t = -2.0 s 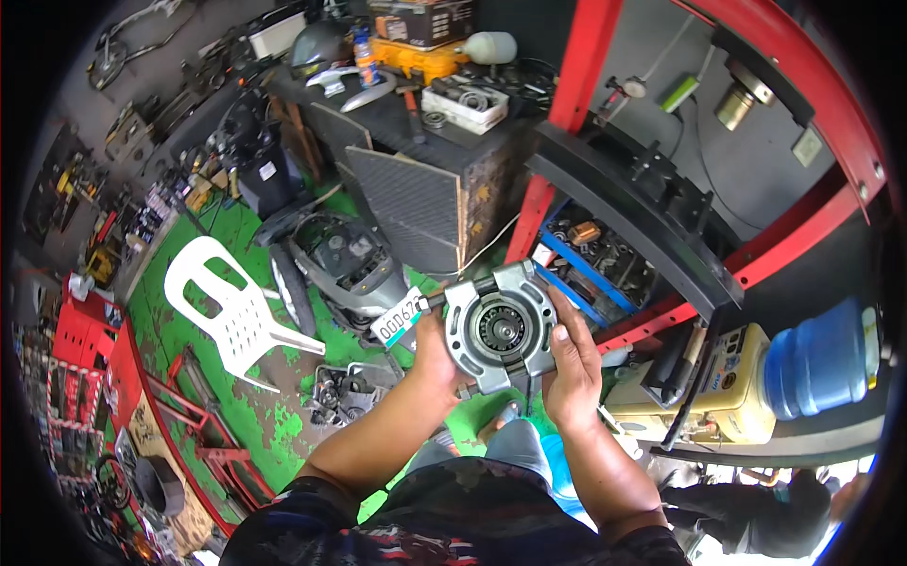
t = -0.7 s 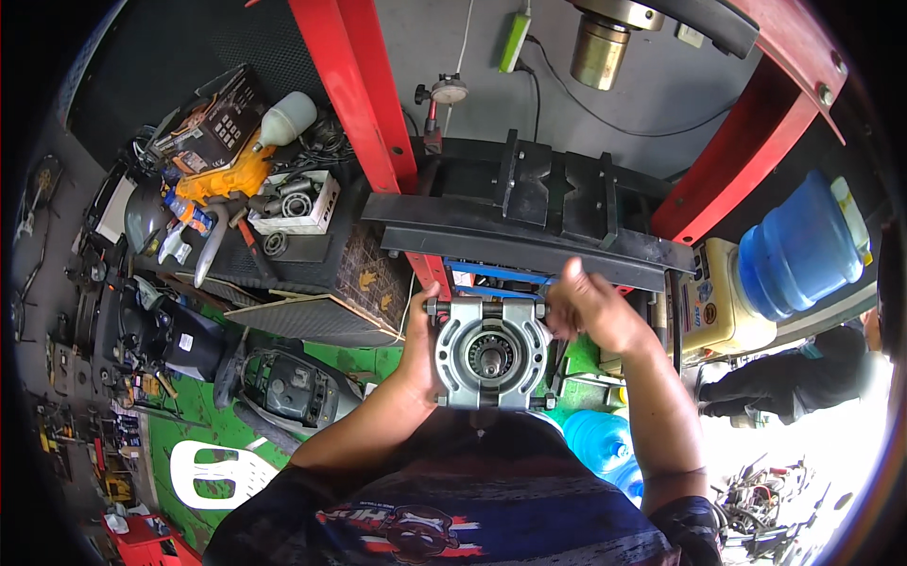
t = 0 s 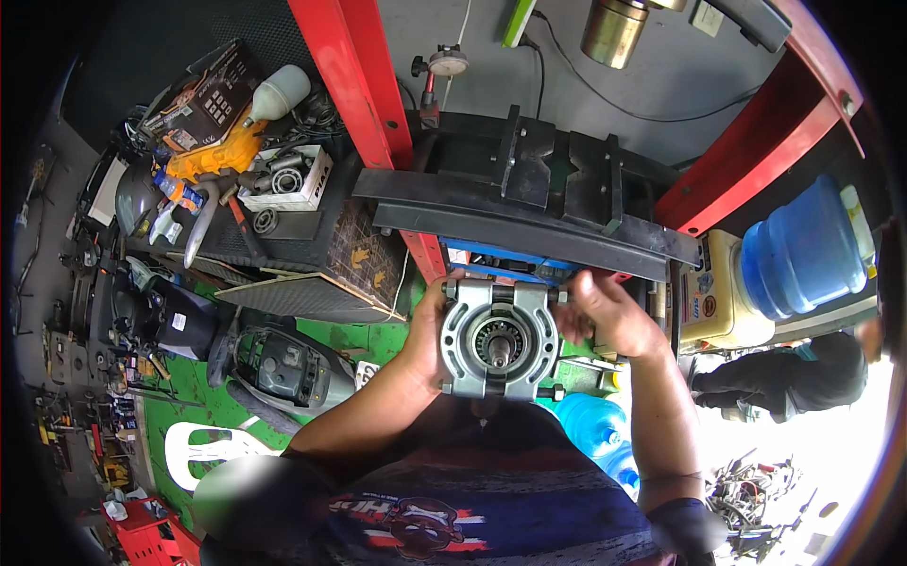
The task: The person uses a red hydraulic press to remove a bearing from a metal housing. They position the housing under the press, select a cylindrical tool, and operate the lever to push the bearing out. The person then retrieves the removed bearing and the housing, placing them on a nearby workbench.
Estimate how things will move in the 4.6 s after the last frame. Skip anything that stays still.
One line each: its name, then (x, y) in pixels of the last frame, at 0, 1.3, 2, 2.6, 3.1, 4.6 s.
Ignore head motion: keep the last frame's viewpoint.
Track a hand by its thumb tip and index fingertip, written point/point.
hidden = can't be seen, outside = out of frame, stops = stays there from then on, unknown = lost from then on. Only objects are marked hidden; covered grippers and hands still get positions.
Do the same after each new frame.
left hand: (450, 271)/(499, 279) (448, 262)/(501, 272) (447, 264)/(495, 260) (437, 266)/(492, 267) stops
right hand: (580, 271)/(560, 321) (573, 271)/(571, 296) (576, 261)/(572, 292) (566, 262)/(562, 292) stops

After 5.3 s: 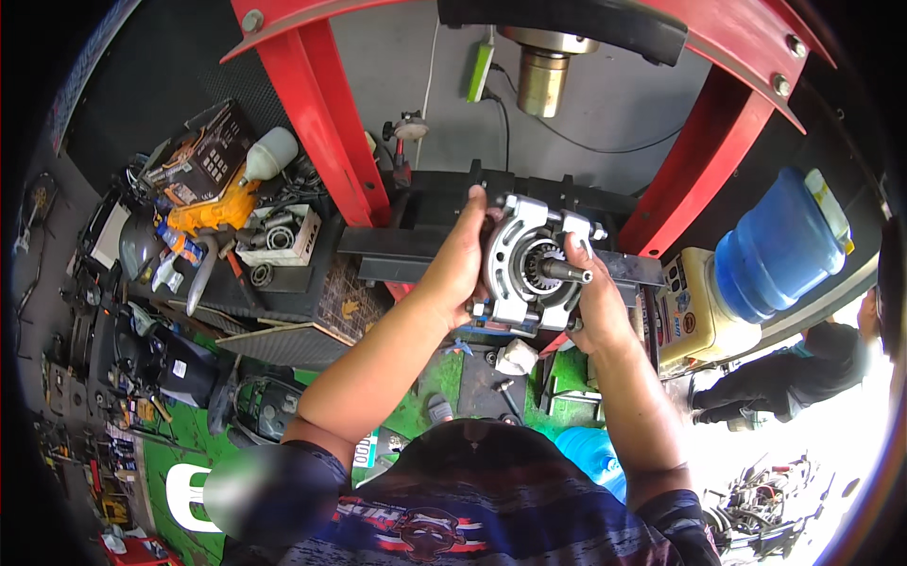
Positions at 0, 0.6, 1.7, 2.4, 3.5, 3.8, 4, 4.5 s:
silver bearing separator clamped on crankshaft assembly: (540, 266) (572, 254) (623, 284) (581, 241) (513, 195) (516, 196) (512, 196) (508, 191)
black notched steel press plate: (489, 181) (489, 181) (484, 208) (447, 198) (453, 176) stops
left hand: (482, 190)/(525, 223) (535, 258)/(521, 222) (472, 191)/(460, 189) (425, 209)/(420, 208) (461, 205)/(464, 195) (463, 200)/(464, 214) (496, 224)/(501, 233) (500, 187)/(512, 194)
right hand: (575, 234)/(543, 235) (605, 236)/(580, 222) (667, 276)/(633, 253) (623, 231)/(591, 221) (533, 167)/(519, 180) (533, 171)/(519, 182) (529, 170)/(514, 182) (520, 164)/(503, 179)

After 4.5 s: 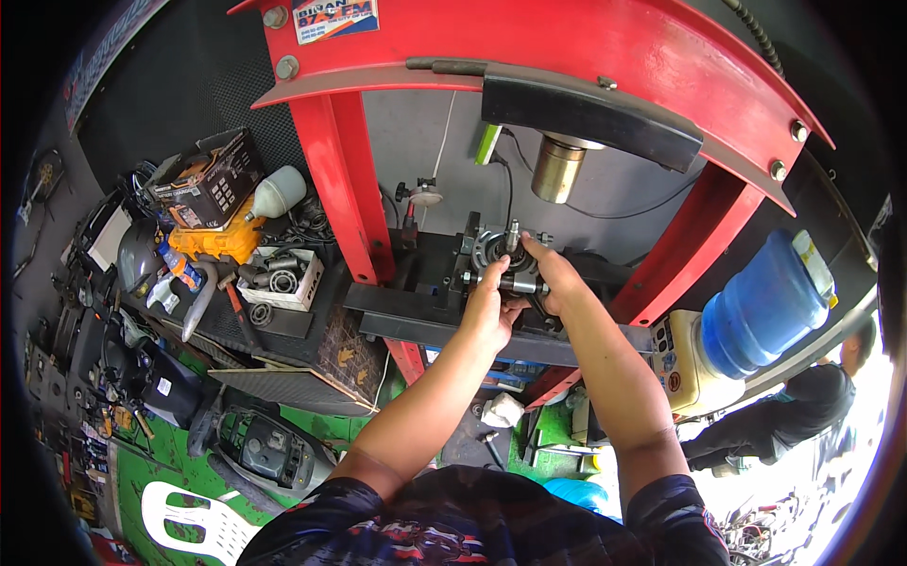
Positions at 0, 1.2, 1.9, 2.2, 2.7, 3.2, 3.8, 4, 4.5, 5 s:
black notched steel press plate: (543, 317) (561, 296) (560, 287) (559, 280) (560, 271) (574, 275) (552, 267) (550, 268) (548, 269) (552, 295)
right hand: (522, 236)/(504, 249) (560, 273)/(584, 264) (573, 279)/(575, 274) (568, 279)/(569, 274) (558, 306)/(570, 291) (559, 309)/(591, 274) (536, 309)/(566, 269) (535, 309)/(563, 269) (533, 312)/(561, 266) (497, 248)/(518, 218)

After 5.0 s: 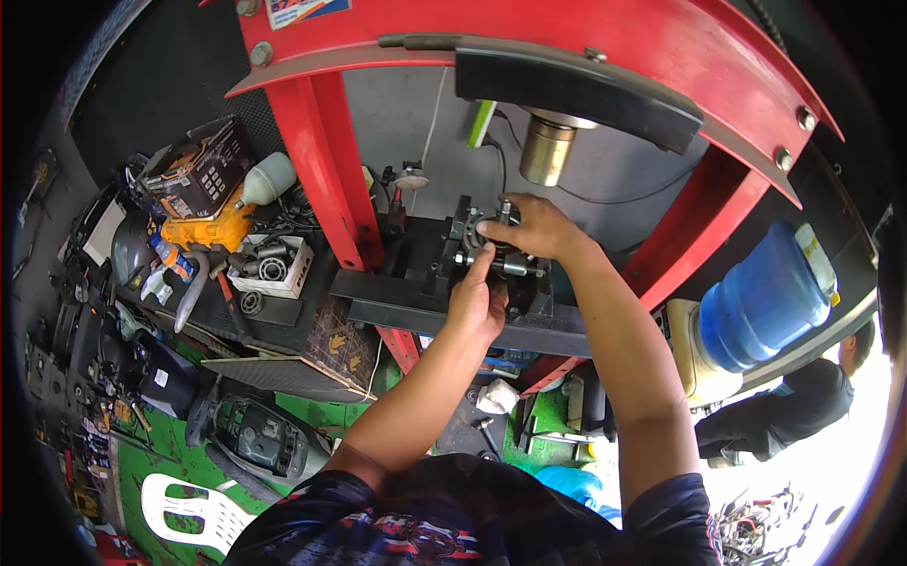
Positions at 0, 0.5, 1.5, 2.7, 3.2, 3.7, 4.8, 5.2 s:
black notched steel press plate: (452, 245) (455, 243) (475, 243) (471, 246) (470, 224) (471, 242) stops
black notched steel press plate: (541, 287) (541, 287) (541, 287) (541, 287) (550, 268) stops
left hand: (485, 247)/(497, 251) (460, 273)/(442, 265) (477, 272)/(464, 269) (482, 271)/(457, 223) (472, 261)/(471, 229) (480, 267)/(466, 236) stops
right hand: (488, 234)/(511, 204) (488, 225)/(504, 207) (504, 223)/(517, 206) (554, 282)/(562, 254) (552, 275)/(553, 263) (556, 286)/(563, 263) (537, 308)/(564, 257) (533, 294)/(563, 257)

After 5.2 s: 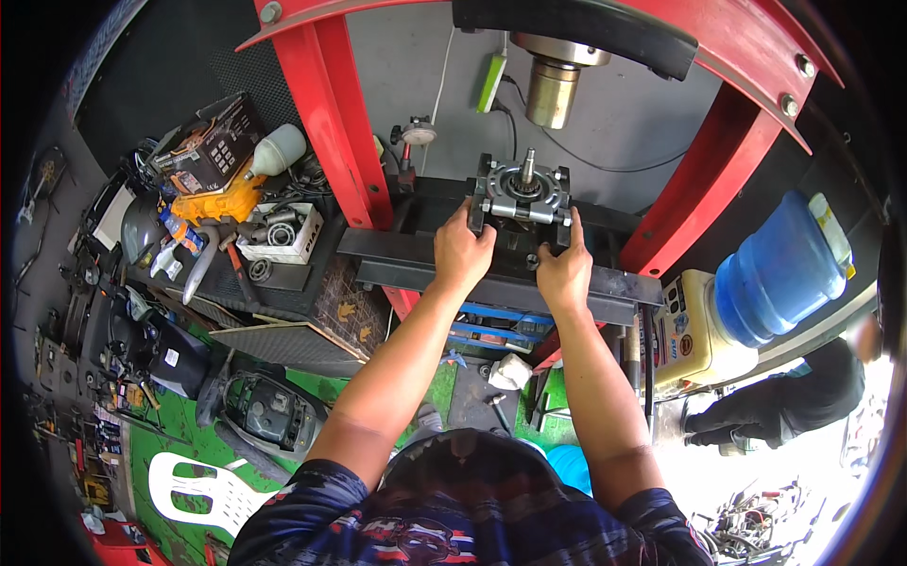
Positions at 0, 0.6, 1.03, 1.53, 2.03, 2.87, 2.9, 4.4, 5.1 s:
black notched steel press plate: (561, 219) (569, 222) (567, 246) stops
left hand: (487, 222)/(477, 197) (492, 223)/(482, 196) (491, 225)/(481, 196) (493, 250)/(456, 198) (426, 418)/(419, 397) (435, 431)/(432, 414) (435, 429)/(431, 412) (336, 175)/(342, 168) (366, 175)/(367, 174)
right hand: (546, 251)/(576, 214) (550, 251)/(586, 214) (562, 324)/(595, 289) (509, 436)/(521, 416) (488, 454)/(499, 436) (498, 433)/(505, 417) (499, 435)/(505, 419) (579, 416)/(578, 407) (559, 450)/(564, 439)

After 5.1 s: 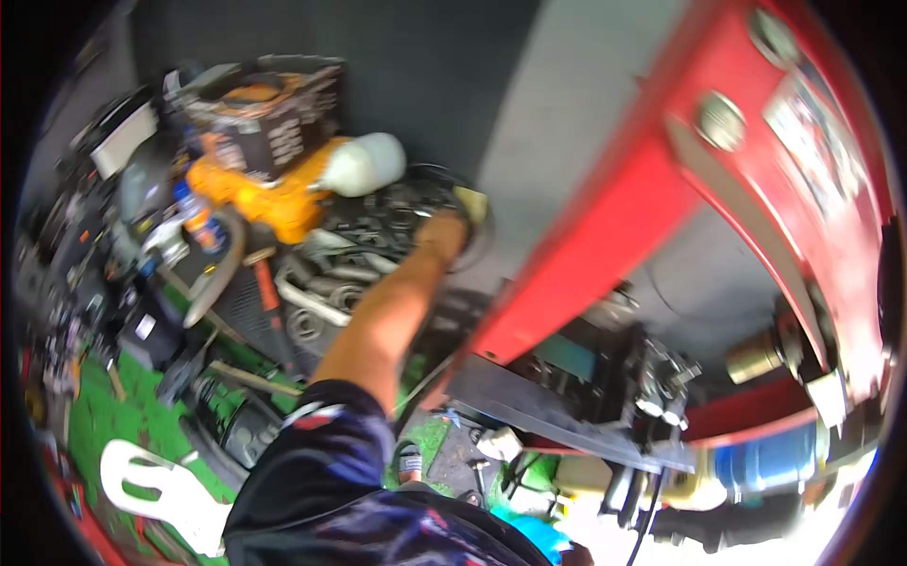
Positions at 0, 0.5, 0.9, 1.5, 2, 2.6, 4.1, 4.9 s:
shiny steel cylindrical sleeve: (429, 215) (486, 333) (375, 241) (412, 222) (429, 213) hidden hidden hidden
short dark metal cylindrical tool: hidden hidden hidden hidden hidden hidden (695, 347) (668, 337)
left hand: (449, 233)/(447, 228) (512, 358)/(506, 301) (388, 260)/(371, 241) (431, 219)/(428, 212) (462, 212)/(453, 202) (451, 206)/(444, 197) (701, 351)/(719, 284) (681, 341)/(678, 319)
right hand: (562, 546)/(567, 536) (632, 520)/(633, 512) (616, 526)/(615, 516) (579, 513)/(580, 504) (564, 500)/(565, 492) (565, 495)/(568, 486) (601, 535)/(601, 528) (714, 423)/(716, 415)

